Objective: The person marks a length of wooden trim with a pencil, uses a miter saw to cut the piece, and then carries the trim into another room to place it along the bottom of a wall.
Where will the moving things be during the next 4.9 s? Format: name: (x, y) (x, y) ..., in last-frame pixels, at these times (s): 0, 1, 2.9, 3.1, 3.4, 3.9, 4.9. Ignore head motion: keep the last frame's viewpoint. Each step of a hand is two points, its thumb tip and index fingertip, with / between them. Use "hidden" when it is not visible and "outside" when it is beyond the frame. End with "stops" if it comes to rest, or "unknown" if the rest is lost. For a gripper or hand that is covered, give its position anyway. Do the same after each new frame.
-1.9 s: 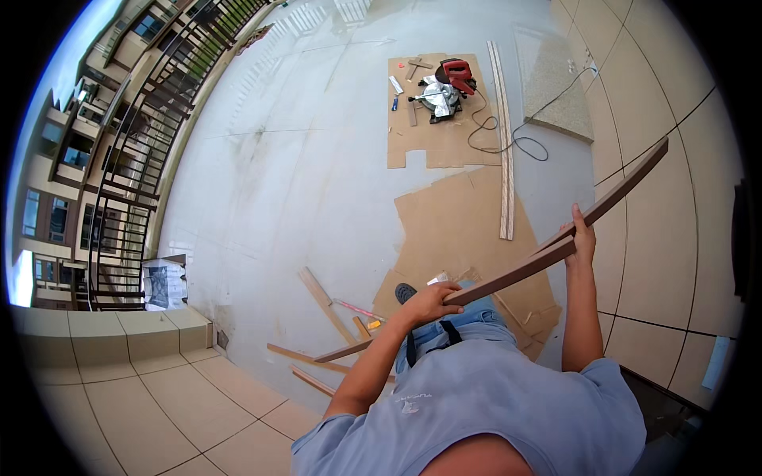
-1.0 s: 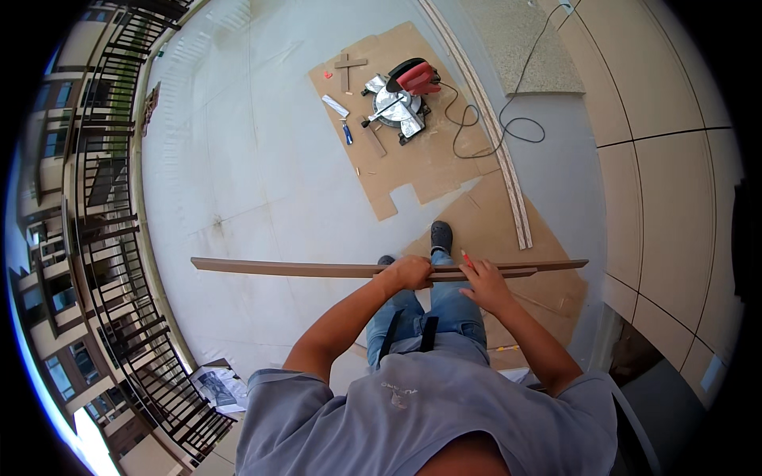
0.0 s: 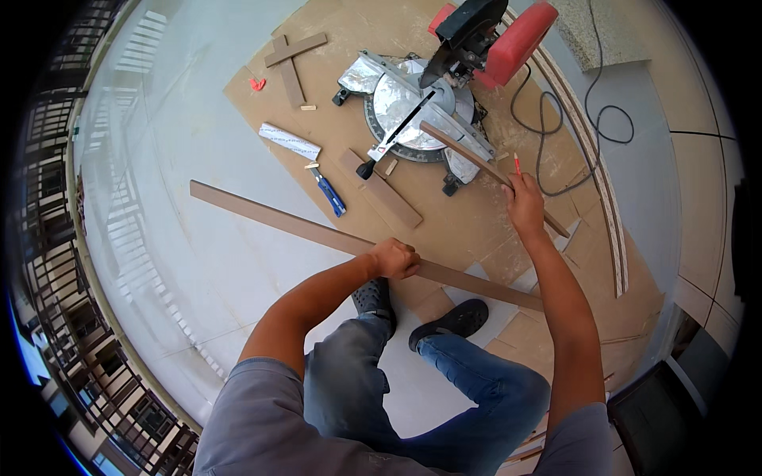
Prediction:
long brown wooden trim strip: (381, 252) (402, 241) stops
shorter brown wooden trim piece: (498, 175) (486, 153) (488, 159) stops
red carpenter pencil: (518, 167) (494, 139) (473, 139) (474, 138) (470, 137) stops
red and silver miter saw: (423, 101) (420, 107) hidden (417, 99) (418, 97) (440, 123) (433, 127)
left hand: (416, 271)/(408, 266) (390, 162)/(375, 163) unknown
right hand: (505, 190)/(510, 180) (484, 160)/(489, 154) (483, 158)/(470, 136) (481, 157)/(469, 134) (477, 156)/(466, 134) stops

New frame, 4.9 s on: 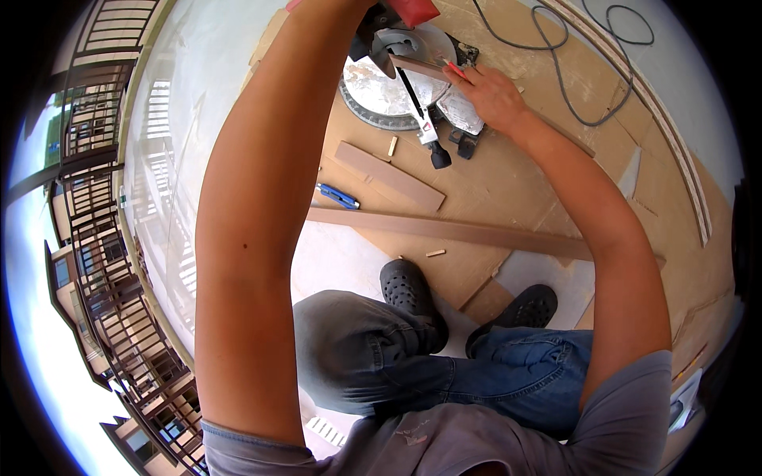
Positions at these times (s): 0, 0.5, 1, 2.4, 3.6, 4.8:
shorter brown wooden trim piece: (493, 98) (496, 101) (498, 99) (490, 100) (523, 125) (347, 50)
red carpenter pencil: (456, 70) (459, 72) (457, 72) (450, 72) (589, 150) hidden
red and silver miter saw: (393, 69) (395, 66) (408, 63) (386, 52) (401, 63) (401, 63)
left hand: outside outside outside outside (366, 91)/(378, 84) (319, 52)/(319, 47)
right hand: (475, 91)/(451, 69) (476, 90)/(452, 67) (472, 91)/(451, 70) (470, 92)/(445, 70) (573, 171)/(577, 160) unknown

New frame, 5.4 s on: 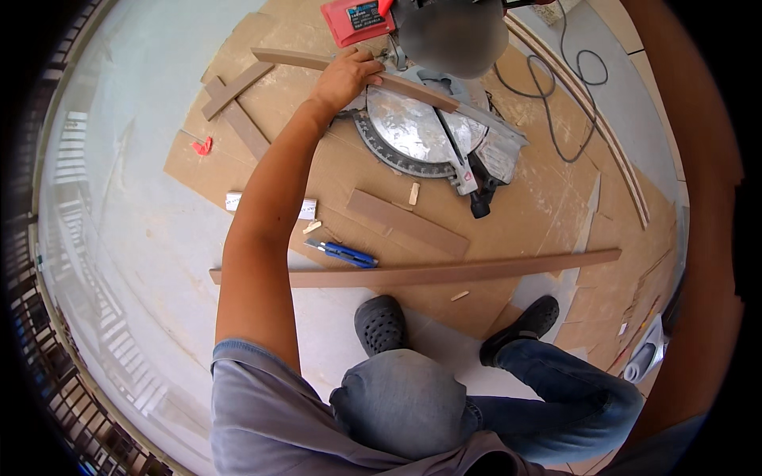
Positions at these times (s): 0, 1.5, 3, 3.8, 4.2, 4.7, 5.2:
shorter brown wooden trim piece: (355, 74) (354, 72) (355, 71) (351, 70) (353, 69) (344, 74) (349, 146)
left hand: (380, 79)/(382, 68) (391, 80)/(381, 71) (390, 79)/(380, 71) (392, 81)/(379, 72) (391, 81)/(378, 71) (360, 82)/(379, 63) (358, 144)/(367, 115)

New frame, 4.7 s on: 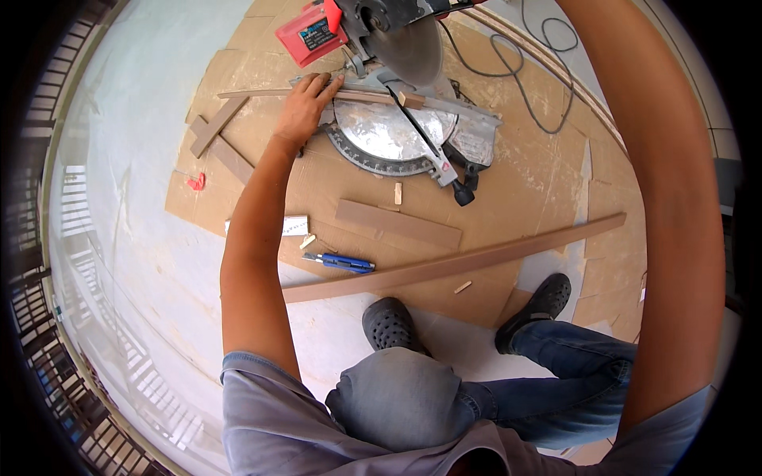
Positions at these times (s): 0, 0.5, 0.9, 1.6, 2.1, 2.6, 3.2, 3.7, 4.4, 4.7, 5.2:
long brown wooden trim strip: (431, 268) (431, 268) (431, 268) (431, 268) (431, 268) (431, 268) (435, 261) (449, 255) (382, 253) (359, 250) (402, 270)
shorter brown wooden trim piece: (310, 93) (327, 159) (391, 218) (361, 268) (375, 273) (363, 264) (371, 232) stops
red carpenter pencil: hidden hidden hidden hidden (472, 161) (523, 165) (540, 219) (549, 224) (554, 243) (552, 251) (546, 260)
small brown trim offcut: (412, 100) (412, 100) (412, 100) (412, 100) (412, 100) (534, 154) (544, 139) stops
left hand: (326, 98)/(340, 76) (335, 156)/(339, 127) (417, 208)/(427, 181) (390, 264)/(394, 243) (408, 272)/(410, 255) (394, 259)/(398, 243) (382, 245)/(386, 229) (378, 281)/(378, 274) (351, 269)/(341, 258) (359, 276)/(344, 266) (351, 279)/(348, 265)
right hand: outside outside outside outside (478, 170)/(477, 164) (529, 187)/(523, 176) (542, 250)/(542, 235) (549, 250)/(552, 242) (551, 264)/(556, 258) (545, 273)/(549, 267) (536, 285)/(544, 275)

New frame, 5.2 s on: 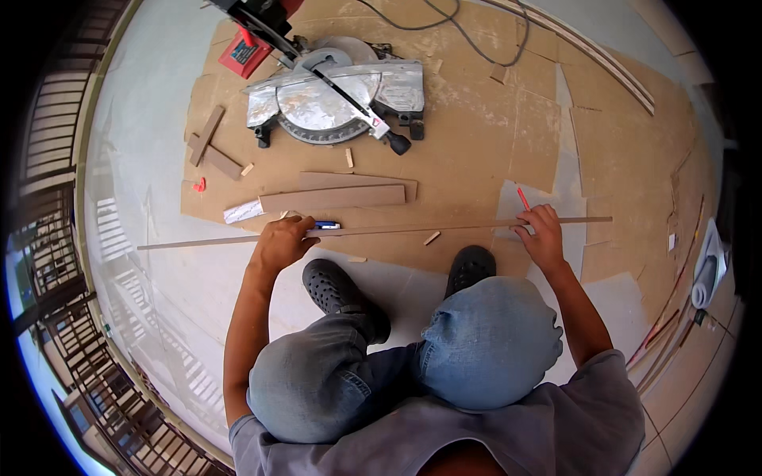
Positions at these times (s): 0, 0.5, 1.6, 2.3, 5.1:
long brown wooden trim strip: (381, 231) (395, 208) (370, 265) (300, 293) (112, 322)
red carpenter pencil: (524, 200) (592, 242) (506, 209) (419, 156) (385, 270)
left hand: (314, 240)/(309, 227) (296, 245)/(294, 239) (337, 287)/(331, 289) (282, 321)/(291, 331) unknown
right hand: (517, 230)/(523, 218) (580, 239)/(588, 230) (492, 194)/(493, 209) (394, 140)/(397, 147) (405, 136)/(402, 130)

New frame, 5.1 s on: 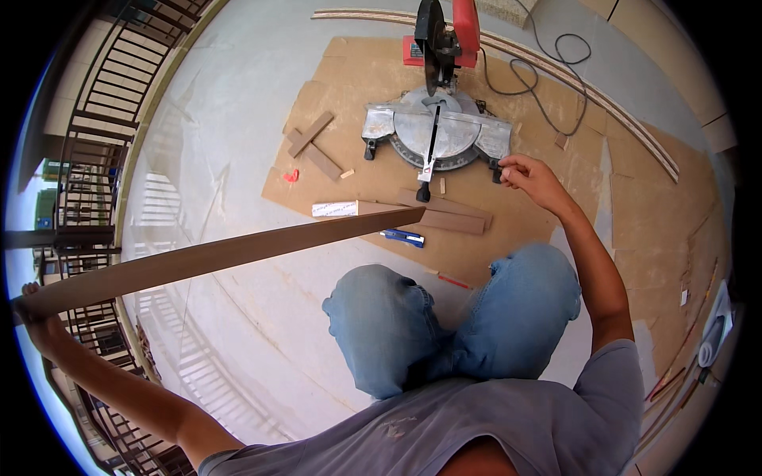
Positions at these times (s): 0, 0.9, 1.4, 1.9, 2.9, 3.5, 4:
long brown wooden trim strip: (155, 270) (523, 165) (559, 152) (555, 145) (551, 144) stops
red and silver miter saw: (436, 109) (436, 109) (436, 109) (436, 109) (436, 109) (435, 116) (442, 127)
left hand: (35, 297)/(40, 281) (382, 274)/(398, 281) (373, 297)/(382, 300) (367, 278)/(379, 282) unknown
right hand: (505, 174)/(501, 170) (542, 178)/(553, 173) (593, 165)/(599, 161) (544, 143)/(529, 124) (511, 131)/(482, 117) stops

